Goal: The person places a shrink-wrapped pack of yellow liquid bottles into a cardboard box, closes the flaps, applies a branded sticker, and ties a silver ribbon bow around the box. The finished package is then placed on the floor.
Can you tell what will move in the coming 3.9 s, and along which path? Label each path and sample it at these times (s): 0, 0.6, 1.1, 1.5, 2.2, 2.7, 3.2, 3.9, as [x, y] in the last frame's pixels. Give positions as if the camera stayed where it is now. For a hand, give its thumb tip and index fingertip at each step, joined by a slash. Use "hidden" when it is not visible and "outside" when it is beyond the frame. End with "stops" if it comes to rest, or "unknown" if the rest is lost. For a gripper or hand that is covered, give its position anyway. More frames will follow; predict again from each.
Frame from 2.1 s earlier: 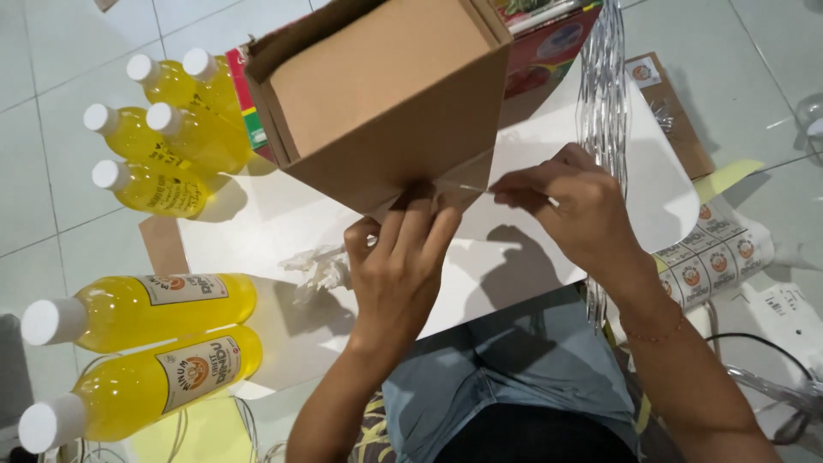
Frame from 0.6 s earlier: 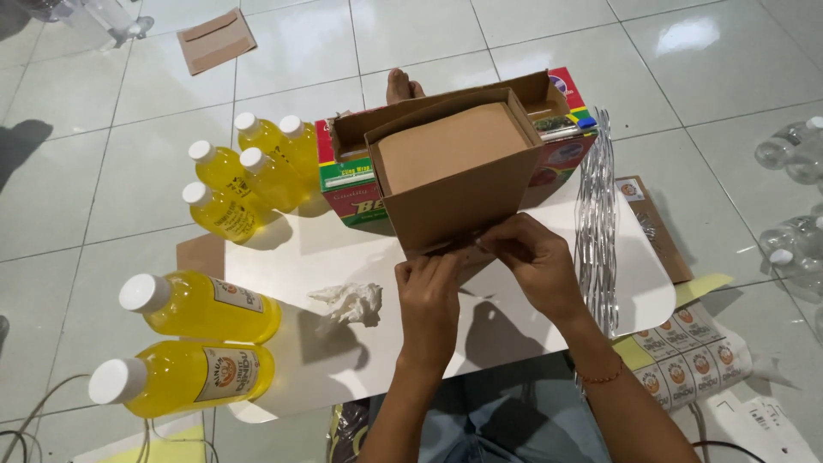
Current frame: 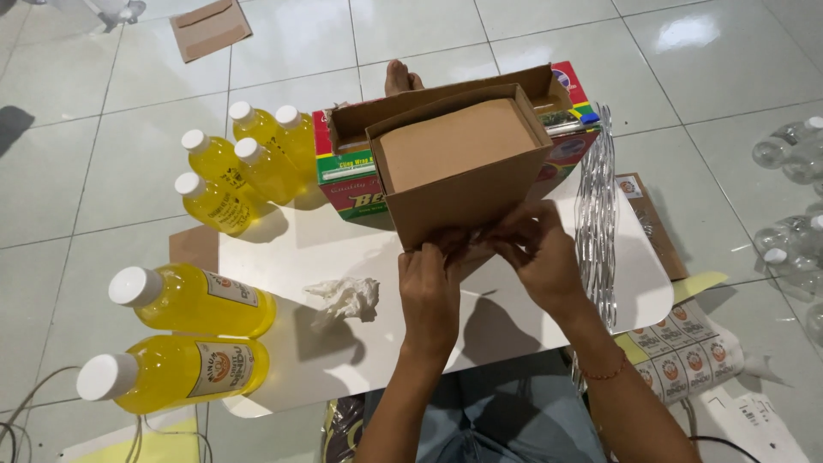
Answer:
left hand: [446, 246]/[451, 251] [461, 245]/[472, 247] [458, 254]/[450, 244] [473, 247]/[463, 261] [462, 249]/[471, 265] [453, 249]/[467, 264] [454, 250]/[457, 271] [419, 256]/[425, 269]
right hand: [491, 245]/[505, 222] [481, 240]/[484, 235] [485, 245]/[480, 249] [482, 247]/[478, 247] [472, 236]/[483, 241] [473, 249]/[481, 233] [481, 235]/[506, 230] [503, 216]/[531, 233]

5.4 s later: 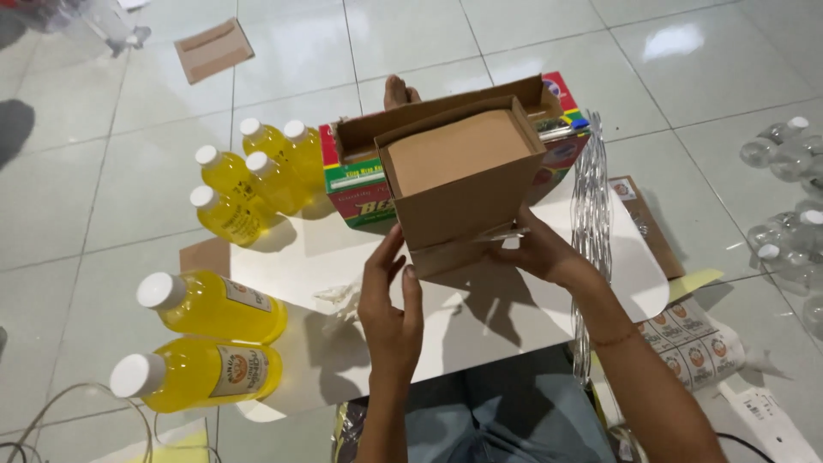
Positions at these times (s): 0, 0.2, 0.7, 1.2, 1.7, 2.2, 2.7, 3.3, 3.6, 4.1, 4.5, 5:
brown cardboard gift box with silver bow and sticker: [460, 186] [462, 197] [440, 260] [457, 277] [458, 277] [448, 278] [451, 283] [447, 279] [443, 279] [450, 272] [453, 274] [450, 281]
left hand: [407, 270]/[392, 230] [418, 281]/[398, 239] [338, 312]/[386, 271] [356, 297]/[376, 292] [375, 303]/[354, 269] [376, 297]/[352, 263] [367, 282]/[349, 254] [365, 320]/[350, 290] [374, 324]/[354, 293] [365, 324]/[362, 294] [364, 271]/[344, 252] [361, 266]/[345, 247]
right hand: [494, 256]/[494, 196] [484, 261]/[485, 211] [502, 278]/[515, 228] [518, 304]/[496, 285] [558, 254]/[550, 226] [537, 257]/[528, 236] [551, 274]/[550, 247] [528, 249]/[532, 208] [524, 251]/[523, 221] [532, 252]/[529, 224] [534, 254]/[531, 229] [490, 243]/[488, 211]

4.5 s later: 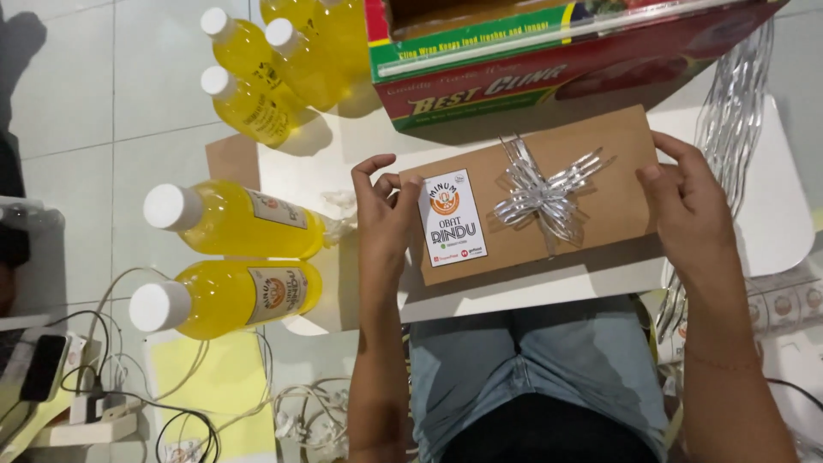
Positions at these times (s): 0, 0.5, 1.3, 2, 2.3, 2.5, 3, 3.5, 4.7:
brown cardboard gift box with silver bow and sticker: [532, 195] [529, 206] [541, 196] [543, 194] [541, 195] [540, 194] [547, 201] [546, 221] [537, 214]
left hand: [416, 184]/[390, 158] [414, 178]/[393, 152] [428, 165]/[398, 138] [435, 194]/[387, 147] [418, 193]/[380, 149] [407, 202]/[373, 158] [438, 256]/[397, 202] [476, 151]/[469, 139] [445, 157]/[440, 157]
right hand: [648, 174]/[649, 139] [596, 158]/[604, 109] [444, 168]/[456, 162] [462, 188]/[463, 154] [463, 188]/[463, 158] [474, 180]/[465, 147] [492, 306]/[477, 246] [553, 141]/[554, 128] [614, 127]/[606, 124]

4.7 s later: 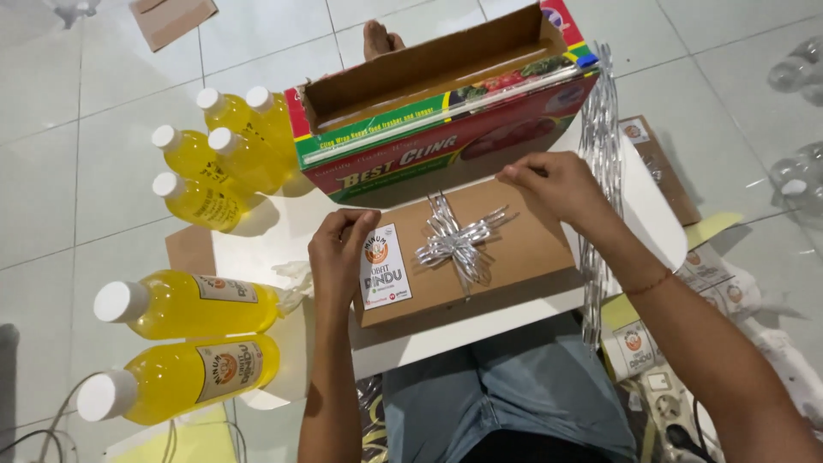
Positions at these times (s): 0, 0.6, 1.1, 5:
brown cardboard gift box with silver bow and sticker: [463, 255] [459, 253] [462, 264] [660, 164]
left hand: [375, 218]/[373, 218] [363, 288]/[337, 256] [380, 343]/[352, 310] [338, 300]/[364, 303]
right hand: [509, 175]/[506, 173] [554, 220]/[554, 186] [551, 252]/[567, 215] [725, 176]/[777, 170]

